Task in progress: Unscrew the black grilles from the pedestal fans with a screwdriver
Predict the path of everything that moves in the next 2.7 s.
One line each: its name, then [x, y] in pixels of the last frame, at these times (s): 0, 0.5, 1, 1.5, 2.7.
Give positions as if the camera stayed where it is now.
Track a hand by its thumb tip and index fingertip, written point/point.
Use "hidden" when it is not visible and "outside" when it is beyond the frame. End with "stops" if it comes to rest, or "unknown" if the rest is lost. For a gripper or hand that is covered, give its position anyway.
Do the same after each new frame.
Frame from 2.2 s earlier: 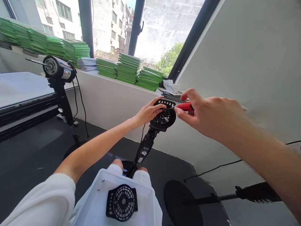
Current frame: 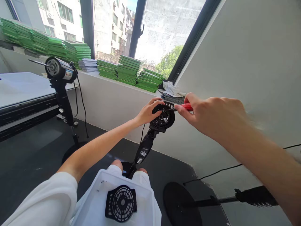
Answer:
red-handled screwdriver: [185, 107] [179, 112] [185, 115] [187, 114] [184, 115]
right hand: [179, 105]/[185, 104] [177, 113]/[177, 109] [182, 116]/[186, 110] [180, 111]/[191, 115] [180, 118]/[180, 112]

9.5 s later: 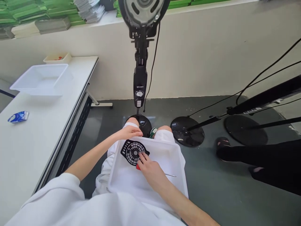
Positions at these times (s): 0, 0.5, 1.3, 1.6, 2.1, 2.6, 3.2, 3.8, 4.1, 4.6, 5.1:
red-handled screwdriver: [139, 166] [173, 159] [235, 27] outside outside outside outside [239, 57] [178, 172] [136, 155] [128, 148]
black round fan grille: [135, 153] [151, 149] [153, 24] outside outside outside outside outside stops
white plastic tray: [148, 171] [138, 171] [136, 142] [136, 142] [136, 142] [136, 142] [136, 142] [136, 142] [145, 170] [145, 173] [146, 161]
left hand: [143, 133]/[142, 136] [132, 130]/[141, 135] [124, 19]/[119, 5] outside outside outside outside [99, 43]/[90, 17] [137, 140]/[141, 136] [133, 133]/[133, 135] [135, 131]/[134, 135]
right hand: [144, 166]/[137, 164] [167, 153]/[164, 159] [189, 18]/[189, 47] outside outside outside outside [218, 45]/[211, 45] [174, 168]/[168, 164] [139, 154]/[134, 150] [128, 149]/[128, 146]

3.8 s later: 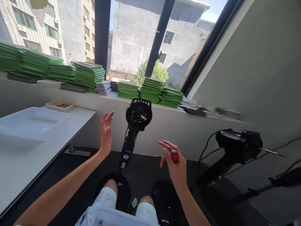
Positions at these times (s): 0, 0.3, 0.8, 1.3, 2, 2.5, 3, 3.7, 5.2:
red-handled screwdriver: [174, 156] outside outside outside outside outside [145, 215] [157, 117] [152, 116]
white plastic tray: [118, 220] outside outside outside [120, 224] stops
left hand: [109, 129]/[108, 115] [107, 217]/[113, 210] [104, 204]/[103, 208] [107, 202]/[104, 209] unknown
right hand: [165, 147]/[163, 142] outside outside outside outside [141, 209]/[142, 206] [130, 213]/[130, 210] [148, 115]/[150, 116] [143, 112]/[147, 106]

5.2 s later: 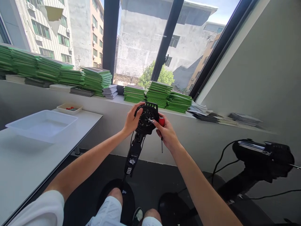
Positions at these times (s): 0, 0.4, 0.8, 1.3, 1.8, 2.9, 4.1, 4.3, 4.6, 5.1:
red-handled screwdriver: [161, 124] [162, 122] [161, 121] [159, 128] [169, 134] [179, 117] [179, 120] [169, 117] [175, 120] [172, 123]
left hand: [143, 107]/[146, 103] [144, 108]/[146, 104] [150, 122]/[152, 117] [151, 119]/[153, 117] [150, 118]/[152, 118] [149, 118]/[151, 116] [150, 118]/[151, 117] [149, 117]/[150, 116] [150, 119]/[151, 113] [149, 121]/[144, 103]
right hand: [152, 119]/[155, 113] [153, 119]/[156, 113] [153, 118]/[155, 113] [153, 119]/[153, 120] [177, 114]/[175, 125] [189, 108]/[179, 118] [191, 111]/[175, 121] [175, 114]/[168, 113] [170, 121]/[178, 121] [167, 119]/[173, 120]

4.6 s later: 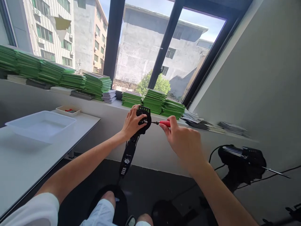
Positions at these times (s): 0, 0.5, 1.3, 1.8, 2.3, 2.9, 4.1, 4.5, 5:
left hand: [144, 123]/[145, 118] [144, 125]/[140, 109] [143, 127]/[139, 112] [143, 125]/[139, 111] [144, 124]/[140, 110] stops
right hand: [160, 124]/[167, 125] [158, 123]/[163, 124] [162, 128]/[165, 124] [161, 126]/[165, 124] [160, 125]/[164, 123] [158, 126]/[161, 121] [161, 120]/[165, 122] [162, 121]/[169, 125] [161, 120]/[168, 125]

